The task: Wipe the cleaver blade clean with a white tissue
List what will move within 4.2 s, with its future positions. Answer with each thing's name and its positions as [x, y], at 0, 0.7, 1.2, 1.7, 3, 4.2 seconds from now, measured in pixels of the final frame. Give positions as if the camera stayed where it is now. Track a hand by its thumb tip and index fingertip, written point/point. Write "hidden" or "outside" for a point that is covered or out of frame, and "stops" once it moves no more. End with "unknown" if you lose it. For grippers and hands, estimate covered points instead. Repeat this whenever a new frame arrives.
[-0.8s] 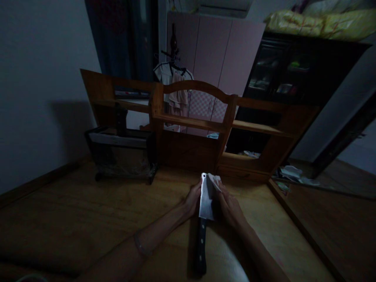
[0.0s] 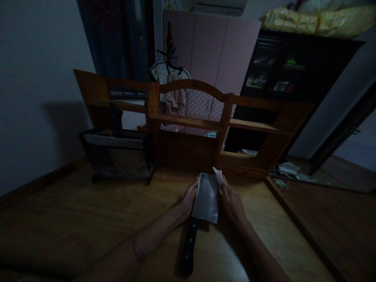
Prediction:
white tissue: [219, 178] [236, 180] [209, 180] [212, 178] [210, 187] [207, 193]
left hand: [202, 178]/[215, 187] [200, 177]/[214, 189] [201, 178]/[215, 181] [203, 179]/[217, 184] [194, 177]/[211, 183] [194, 177]/[211, 185]
right hand: [222, 188]/[216, 180] [242, 183]/[234, 186] [210, 194]/[208, 179] [213, 190]/[210, 176] [213, 197]/[207, 193] [208, 205]/[202, 198]

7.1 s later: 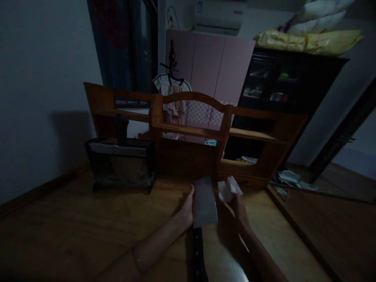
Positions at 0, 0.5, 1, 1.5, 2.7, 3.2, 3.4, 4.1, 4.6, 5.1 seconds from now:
steel cleaver with black handle: [203, 216] [185, 214] [190, 217] [198, 222] [201, 220] [200, 221] [199, 219] [200, 220] stops
white tissue: [229, 189] [225, 191] [226, 190] [205, 194] [201, 198] [202, 199] [201, 198] [201, 194] [202, 195] [215, 190]
left hand: [196, 185]/[208, 194] [200, 198]/[202, 195] [191, 184]/[205, 190] [202, 184]/[212, 190] [200, 191]/[207, 195] [199, 191]/[204, 192] [199, 191]/[205, 192] [198, 187]/[205, 189] [194, 183]/[191, 178] [220, 200]/[225, 188]
right hand: [235, 194]/[225, 194] [230, 195]/[223, 196] [231, 195]/[223, 196] [210, 207]/[207, 189] unknown

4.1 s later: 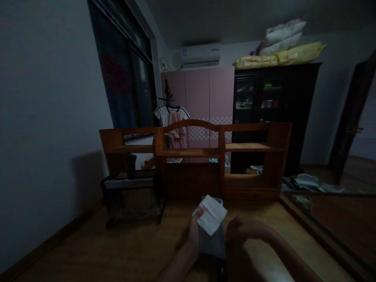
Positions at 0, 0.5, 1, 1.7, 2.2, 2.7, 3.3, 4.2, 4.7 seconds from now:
white tissue: [210, 215] [212, 216] [223, 209] [218, 214] [226, 209] [223, 206] [215, 215] [224, 210] [223, 206]
left hand: [205, 209]/[213, 210] [201, 204]/[199, 199] [230, 220]/[232, 206] [219, 224]/[223, 208] [228, 215]/[232, 203] [225, 208]/[228, 196] [213, 225]/[218, 210] [229, 211]/[231, 198] [226, 211]/[228, 197]
right hand: [226, 228]/[229, 233] [220, 237]/[212, 214] unknown

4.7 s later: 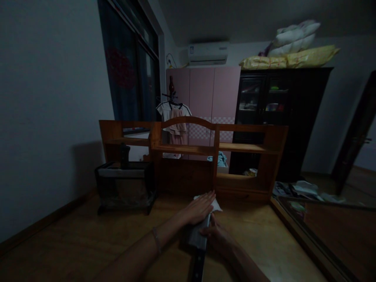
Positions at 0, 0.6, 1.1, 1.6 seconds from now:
white tissue: [210, 204] [203, 205] [210, 204] [212, 206]
left hand: [212, 208]/[216, 196] [200, 210]/[204, 198] [212, 209]/[215, 197] [216, 206]/[217, 194]

